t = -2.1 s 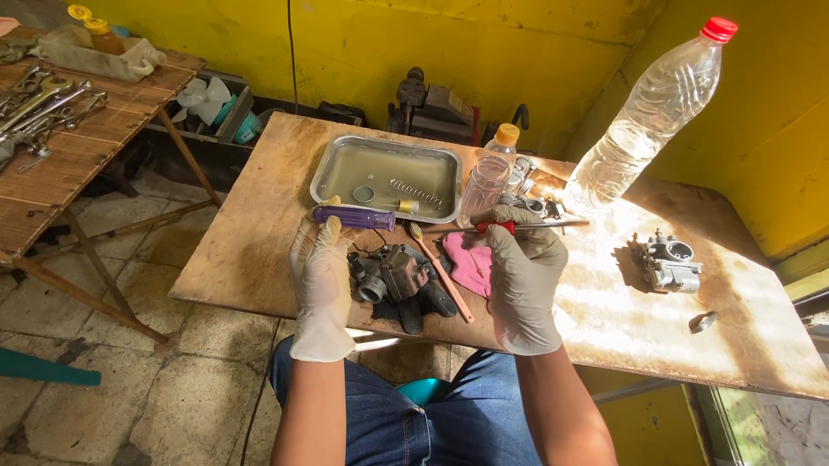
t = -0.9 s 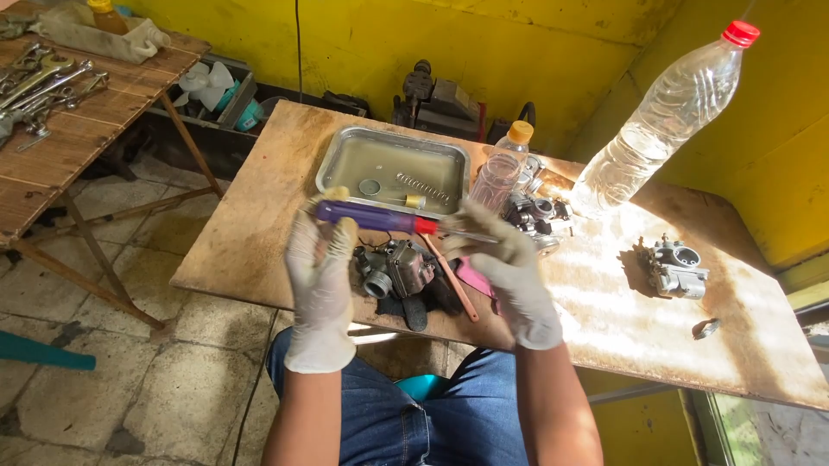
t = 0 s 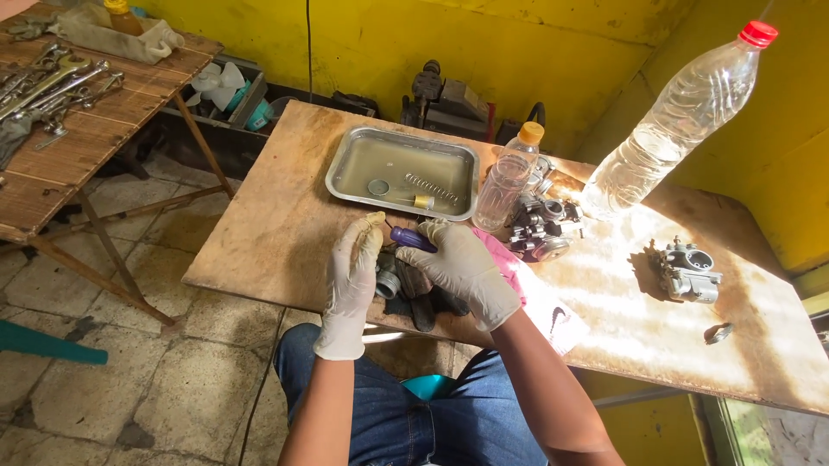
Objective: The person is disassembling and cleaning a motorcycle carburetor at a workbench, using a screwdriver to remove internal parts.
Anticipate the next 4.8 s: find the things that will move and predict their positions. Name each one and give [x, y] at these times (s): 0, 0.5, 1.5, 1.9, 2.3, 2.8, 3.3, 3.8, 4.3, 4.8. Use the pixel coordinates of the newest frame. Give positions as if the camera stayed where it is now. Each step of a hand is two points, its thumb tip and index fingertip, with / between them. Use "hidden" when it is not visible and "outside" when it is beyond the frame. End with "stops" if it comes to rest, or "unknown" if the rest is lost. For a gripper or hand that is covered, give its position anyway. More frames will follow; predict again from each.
purple-handled screwdriver: [413, 239] [437, 256] [524, 224] [487, 217] [498, 216] [475, 216] [453, 215] [449, 205] [444, 232] [445, 227]
screwdriver shaft with red collar: hidden hidden [469, 258] [450, 248] [458, 248] [451, 251] stops
grey carburetor body: [396, 277] [410, 275] [430, 283] [430, 286] [432, 284] [433, 283] [434, 280] [435, 270] [431, 276] [437, 277]
left hand: [378, 227]/[384, 216] [387, 230]/[403, 224] [424, 285]/[422, 253] [429, 302]/[425, 252] [427, 302]/[430, 244] [432, 304]/[432, 242] [437, 285]/[430, 240] [419, 255]/[418, 226] [433, 269]/[418, 228] [430, 263]/[426, 232]
right hand: [403, 258]/[412, 244] [428, 272]/[437, 256] [509, 221]/[543, 201] [475, 219]/[505, 186] [481, 220]/[510, 185] [456, 228]/[481, 181] [438, 223]/[445, 171] [434, 211]/[445, 166] [448, 162]/[435, 174] [427, 189]/[426, 183]

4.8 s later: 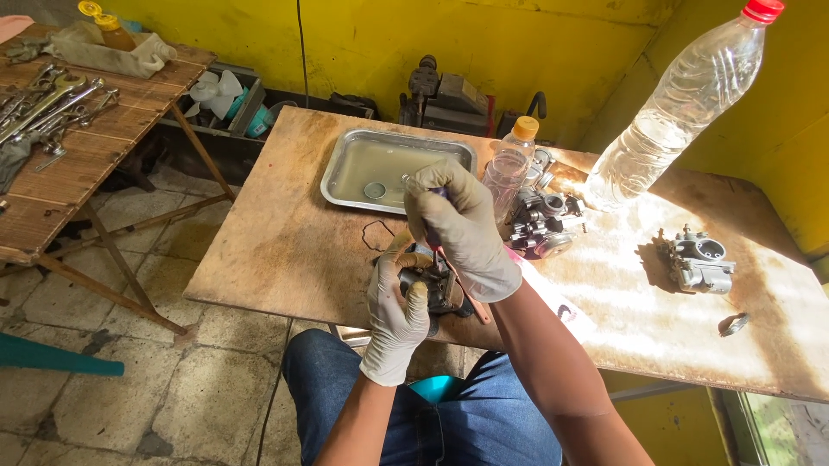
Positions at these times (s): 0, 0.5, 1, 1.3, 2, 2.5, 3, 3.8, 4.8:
purple-handled screwdriver: [434, 233] [431, 233] [431, 235] [425, 230] [428, 215] [429, 214] [431, 223] [424, 218] [429, 225]
right hand: [412, 195]/[412, 189] [408, 203]/[402, 184] [402, 210]/[398, 183] [408, 216]/[405, 183] [412, 209]/[400, 178] stops

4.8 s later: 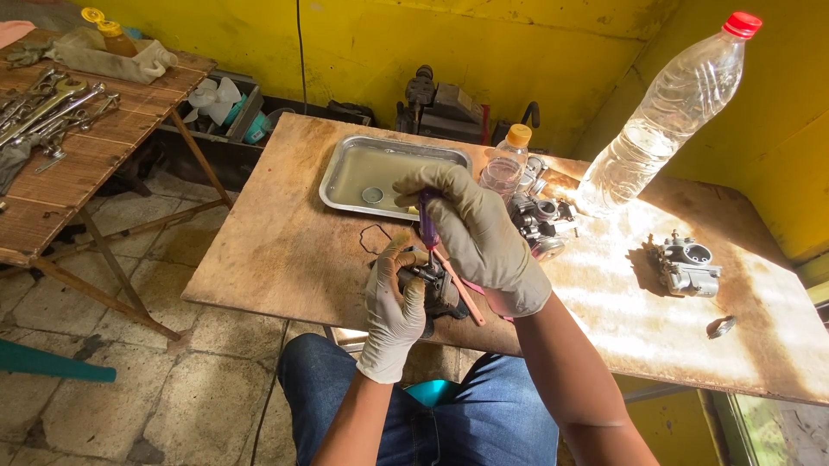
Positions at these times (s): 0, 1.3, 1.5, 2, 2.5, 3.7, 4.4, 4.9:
right hand: [407, 204]/[398, 184] [404, 216]/[407, 197] [409, 208]/[409, 189] [420, 202]/[406, 192] [438, 242]/[434, 237] [424, 270]/[445, 268] [430, 269]/[440, 265] [432, 267]/[439, 265]

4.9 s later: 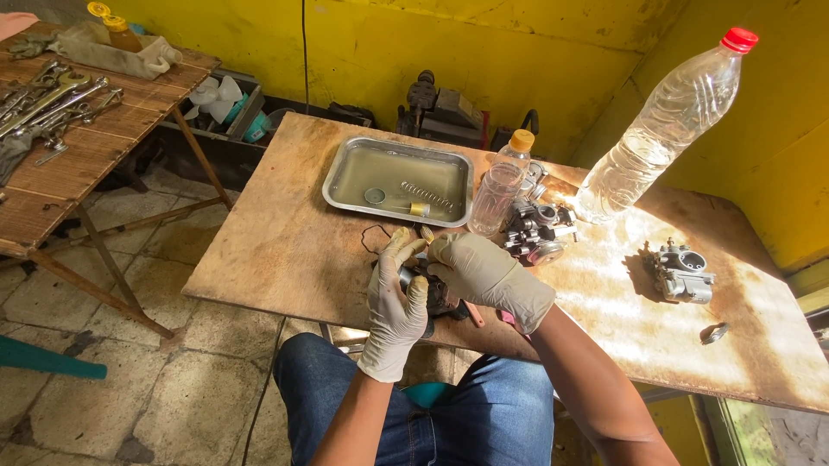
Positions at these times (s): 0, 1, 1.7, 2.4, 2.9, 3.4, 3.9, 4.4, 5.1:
grey carburetor body: [426, 287] [426, 287] [426, 289] [434, 317] [433, 319] [433, 319] [435, 318] [437, 317] [428, 310]
thin metal needle screw: hidden hidden [436, 255] hidden hidden hidden hidden hidden [470, 271]
left hand: [423, 275]/[413, 234] [423, 274]/[410, 236] [420, 295]/[416, 246] [432, 359]/[422, 287] [430, 364]/[425, 292] [431, 362]/[426, 295] [430, 361]/[428, 293] [430, 357]/[428, 291] [409, 330]/[408, 271]
right hand: [432, 268]/[439, 265] [435, 269]/[434, 264] [439, 257]/[439, 254] [461, 268]/[455, 264] [460, 271]/[454, 266] [459, 273]/[454, 266] [460, 273]/[456, 267] [459, 274]/[458, 268] [465, 282]/[463, 274]

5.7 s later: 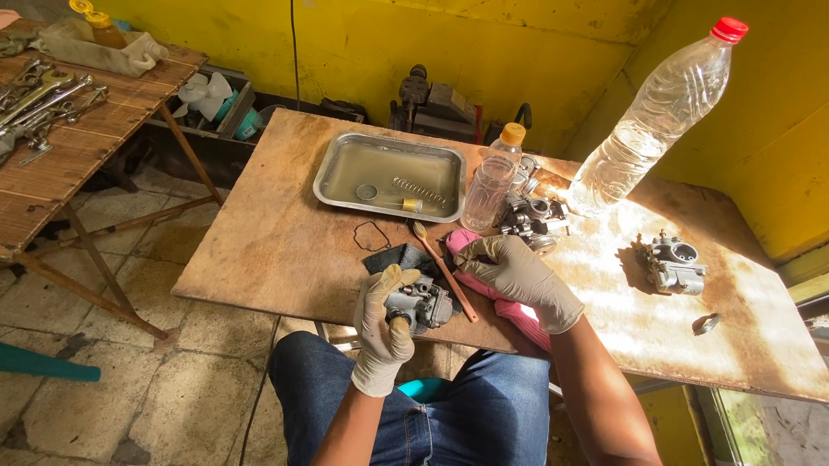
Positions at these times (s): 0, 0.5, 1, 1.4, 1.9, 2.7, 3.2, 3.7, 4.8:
thin metal needle screw: [462, 264] [440, 262] [453, 259] [462, 257] [473, 255] [477, 260] hidden hidden [472, 250]
right hand: [460, 273]/[459, 267] [443, 277]/[436, 271] [435, 274]/[434, 270] [428, 275]/[444, 273] [469, 259]/[469, 254] [474, 266]/[472, 260] [465, 262]/[468, 256] [431, 227]/[435, 224] [535, 110]/[531, 103]

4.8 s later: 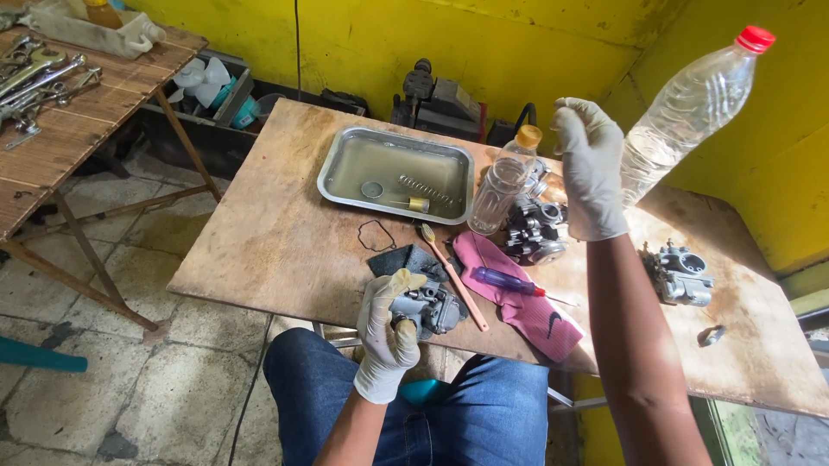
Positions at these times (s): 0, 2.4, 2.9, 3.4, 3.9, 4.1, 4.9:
grey carburetor body: [426, 308] hidden hidden [399, 234] [407, 251] [417, 263] [427, 282]
right hand: [557, 114]/[553, 106] [512, 150]/[514, 154] [507, 148]/[512, 154] [480, 121]/[480, 122] [473, 145]/[460, 138] [494, 173]/[478, 165] [497, 285]/[500, 263]

